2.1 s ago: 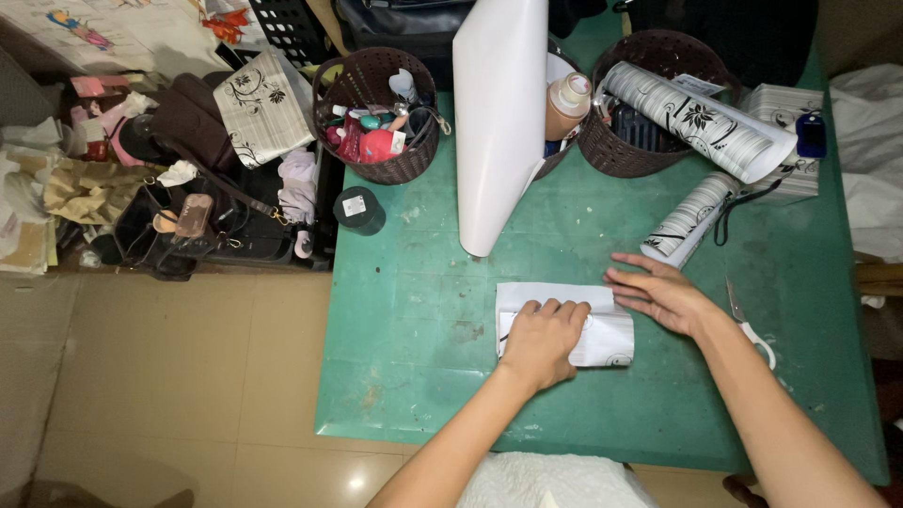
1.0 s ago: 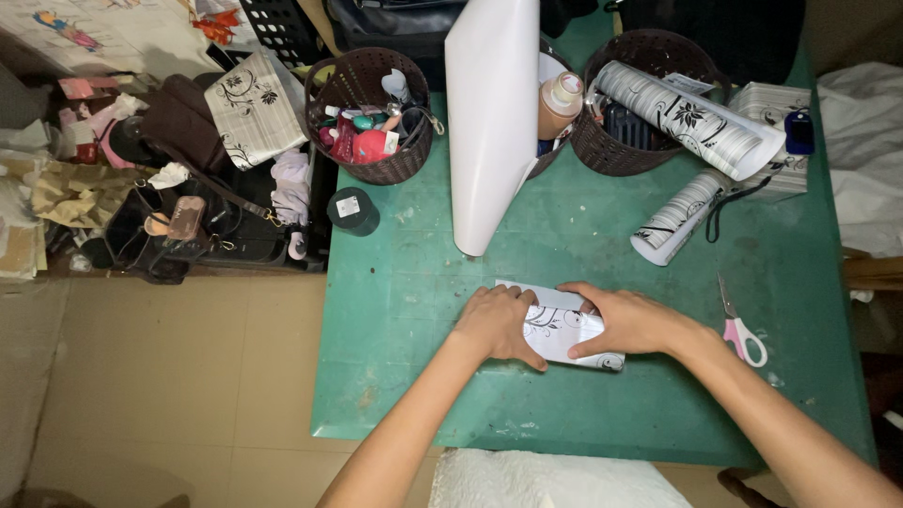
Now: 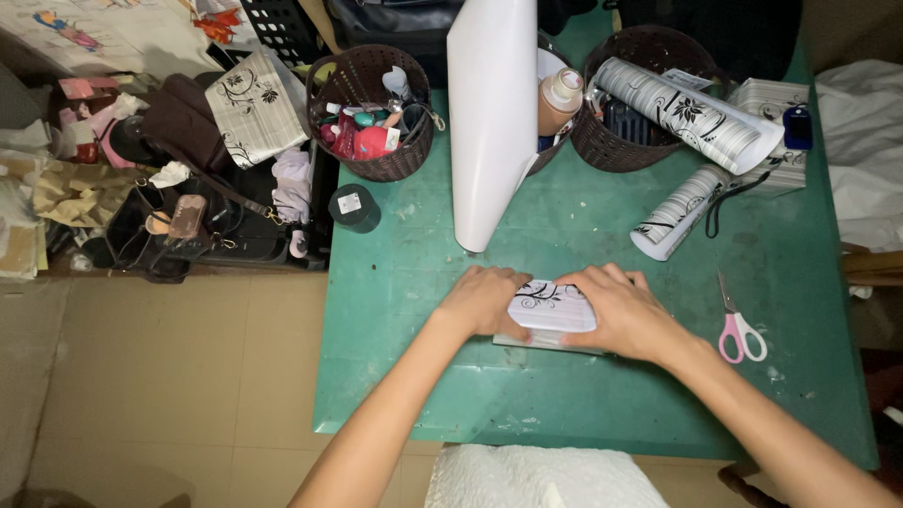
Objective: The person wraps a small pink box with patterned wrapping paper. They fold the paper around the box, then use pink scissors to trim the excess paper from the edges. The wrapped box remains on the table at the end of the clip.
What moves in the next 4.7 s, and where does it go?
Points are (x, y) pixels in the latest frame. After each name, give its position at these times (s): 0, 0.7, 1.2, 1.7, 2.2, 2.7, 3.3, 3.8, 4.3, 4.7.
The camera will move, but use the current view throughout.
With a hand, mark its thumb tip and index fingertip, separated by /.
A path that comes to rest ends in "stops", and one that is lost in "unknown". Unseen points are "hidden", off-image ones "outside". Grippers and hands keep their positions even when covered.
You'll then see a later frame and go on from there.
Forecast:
pink box wrapped in patterned paper: (555, 313) (564, 298) (561, 291) (563, 288) (563, 289) (560, 293) (567, 280) (555, 327) (535, 338) (554, 358)
left hand: (524, 341)/(527, 278) (538, 324)/(550, 280) (552, 324)/(542, 277) (549, 333)/(543, 279) (554, 330)/(562, 281) (542, 324)/(527, 261) (535, 303)/(488, 279) (536, 318)/(534, 277) (487, 275)/(542, 274) (503, 281)/(557, 288)
right hand: (566, 346)/(556, 282) (575, 302)/(561, 265) (585, 281)/(588, 246) (542, 320)/(557, 272) (561, 325)/(571, 277) (548, 323)/(562, 271) (558, 318)/(579, 276) (569, 324)/(597, 271) (536, 376)/(561, 308) (551, 301)/(596, 241)

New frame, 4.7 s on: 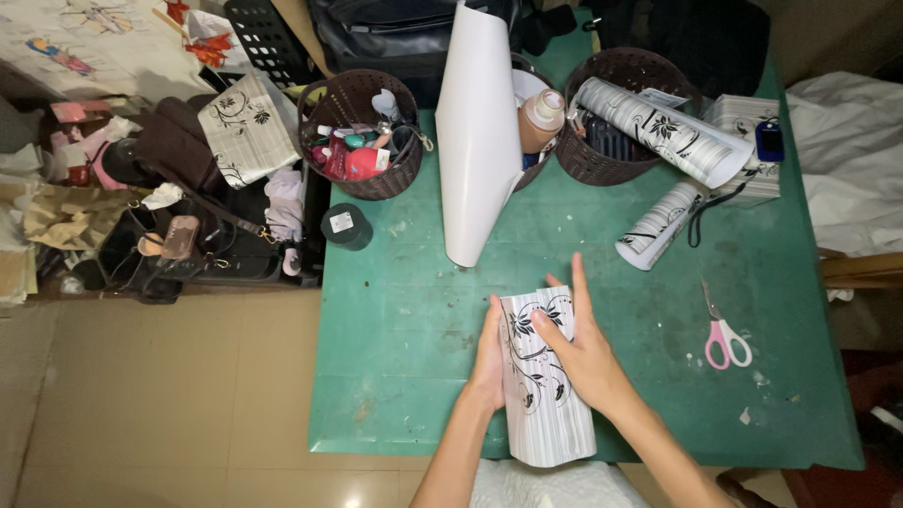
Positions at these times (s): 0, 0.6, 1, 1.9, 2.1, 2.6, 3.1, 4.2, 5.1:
pink box wrapped in patterned paper: (543, 373) (555, 330) (527, 317) (514, 320) (515, 322) (527, 319) (525, 316) (526, 319) (537, 325)
pink and white scissors: (721, 329) (721, 329) (725, 330) (721, 328) (722, 326) (724, 320) (631, 363) (621, 356) (623, 352)
left hand: (492, 297)/(545, 303) (578, 344)/(546, 280) (581, 343)/(539, 275) (564, 339)/(531, 280) (564, 338)/(529, 278) (565, 339)/(543, 273) (562, 343)/(553, 274) (574, 347)/(561, 272) (583, 354)/(568, 280)
right hand: (538, 317)/(580, 257) (603, 331)/(586, 307) (705, 344)/(726, 313) (713, 346)/(727, 327) (708, 344)/(724, 323) (708, 345)/(724, 319) (606, 381)/(608, 366) (599, 375)/(602, 352) (603, 370)/(605, 345)

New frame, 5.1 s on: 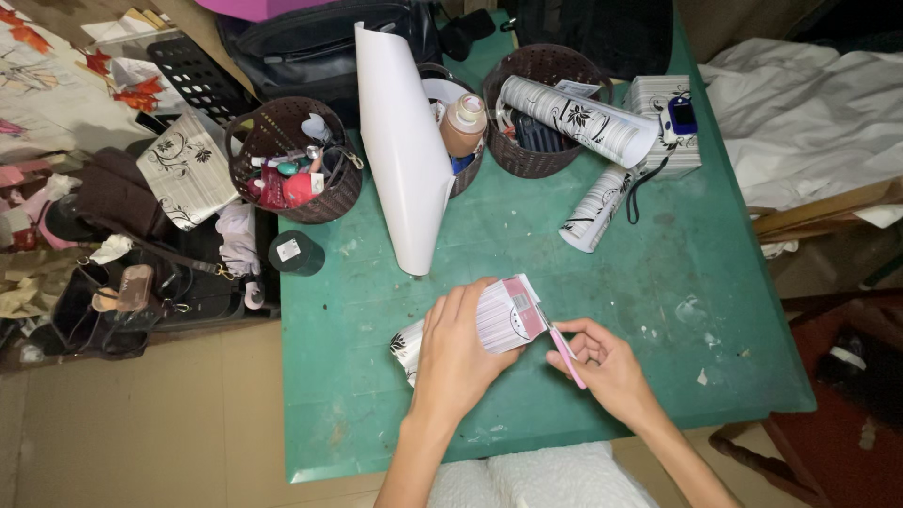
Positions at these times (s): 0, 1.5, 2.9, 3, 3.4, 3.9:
pink box wrapped in patterned paper: (470, 327) (483, 371) (485, 370) (485, 370) (492, 373) (495, 369)
pink and white scissors: (559, 340) (585, 339) (579, 336) (576, 334) (570, 331) (597, 301)
left hand: (519, 349)/(492, 279) (497, 373)/(498, 306) (497, 376)/(490, 308) (497, 377)/(490, 307) (506, 381)/(498, 307) (509, 378)/(498, 308)
right hand: (551, 359)/(551, 334) (592, 375)/(575, 337) (584, 371)/(565, 336) (581, 369)/(565, 334) (575, 365)/(559, 329) (596, 335)/(588, 299)

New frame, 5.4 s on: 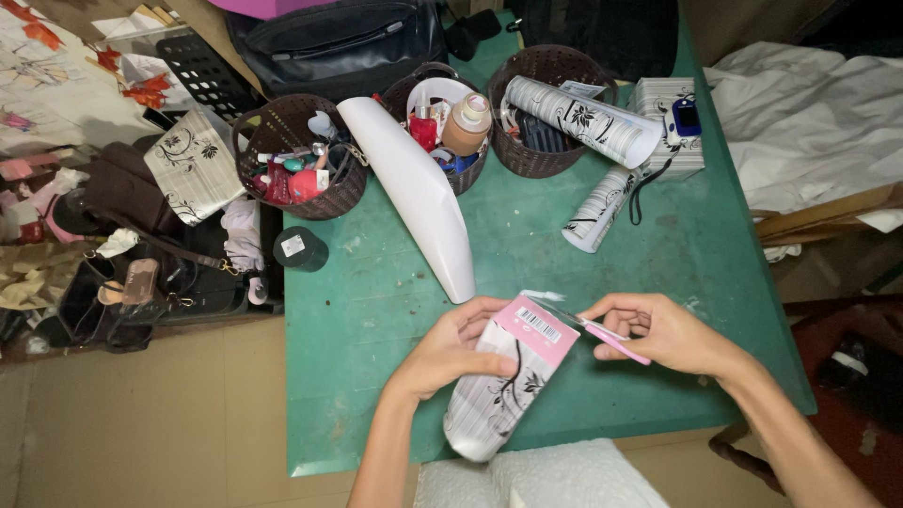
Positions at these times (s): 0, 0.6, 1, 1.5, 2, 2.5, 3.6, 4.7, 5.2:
pink box wrapped in patterned paper: (508, 377) (496, 401) (493, 406) (495, 411) (490, 413) (495, 413) (500, 421) (480, 404) (478, 406)
pink and white scissors: (590, 327) (589, 334) (594, 336) (589, 342) (586, 345) (571, 338) (560, 333) (590, 350) (587, 344)
left hand: (510, 372)/(517, 311) (462, 351)/(503, 343) (458, 349)/(498, 337) (461, 358)/(510, 342) (458, 359)/(513, 345) (463, 359)/(513, 346) (472, 363)/(532, 349) (457, 323)/(495, 328) (458, 321)/(495, 318)
right hand: (596, 358)/(579, 327) (601, 370)/(574, 330) (603, 369)/(587, 336) (607, 379)/(569, 340) (603, 379)/(565, 344) (589, 375)/(557, 336) (578, 365)/(547, 329) (603, 392)/(569, 335) (603, 384)/(569, 329)

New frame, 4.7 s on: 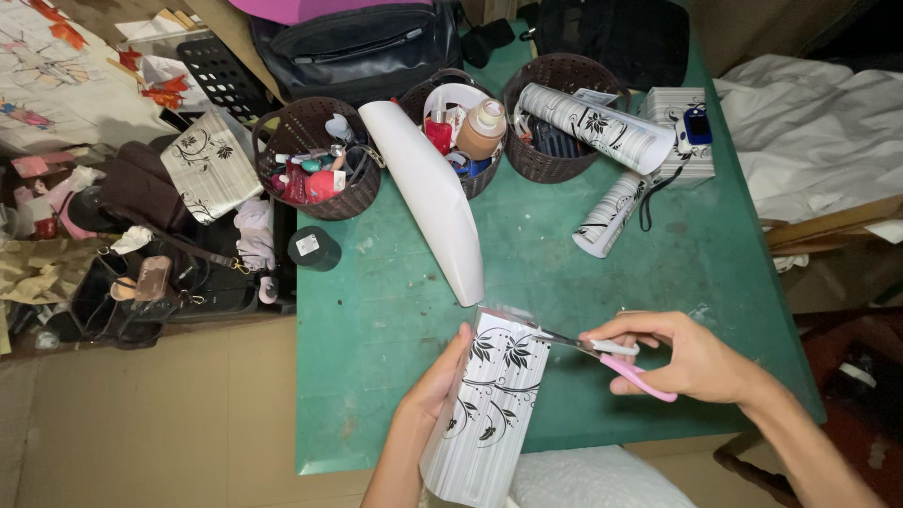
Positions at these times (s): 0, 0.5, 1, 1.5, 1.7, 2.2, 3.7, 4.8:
pink box wrapped in patterned paper: (488, 406) (487, 407) (487, 406) (491, 406) (491, 404) (487, 385) (507, 382) (516, 383)
pink and white scissors: (600, 353) (597, 347) (596, 346) (590, 339) (588, 338) (603, 350) (596, 343) (584, 337)
left hand: (466, 325)/(503, 330) (467, 322)/(504, 321) (467, 325)/(500, 334) (476, 325)/(504, 336) (476, 322)/(505, 334) (502, 332)/(496, 319) (534, 340)/(493, 303) (545, 343)/(496, 304)
right hand: (613, 395)/(579, 338) (613, 387)/(579, 332) (612, 390)/(577, 333) (606, 373)/(573, 327) (607, 360)/(582, 328) (614, 394)/(594, 344) (611, 378)/(589, 332) (596, 365)/(573, 325)

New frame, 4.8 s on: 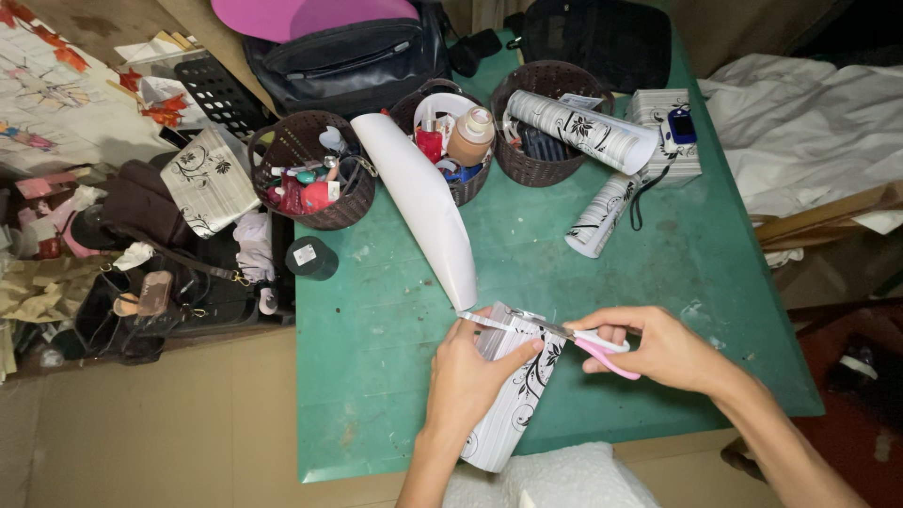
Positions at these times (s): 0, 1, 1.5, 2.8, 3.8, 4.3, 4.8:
pink box wrapped in patterned paper: (511, 387) (530, 379) (552, 358) (584, 311) (576, 316) stops
pink and white scissors: (577, 339) (566, 332) (588, 314) (634, 300) (625, 305) stops
thin strip of wrapping paper: (485, 320) (476, 324) (418, 307) hidden hidden (433, 337) (427, 338)
left hand: (538, 346)/(489, 310) (520, 322)/(497, 299) (446, 295)/(461, 309) (429, 336)/(437, 325) (420, 323)/(424, 360) (442, 341)/(441, 320) (443, 335)/(440, 319)
right hand: (589, 367)/(566, 328) (547, 352)/(554, 323) (568, 333)/(575, 307) (624, 281)/(582, 292) (618, 289)/(578, 298) stops

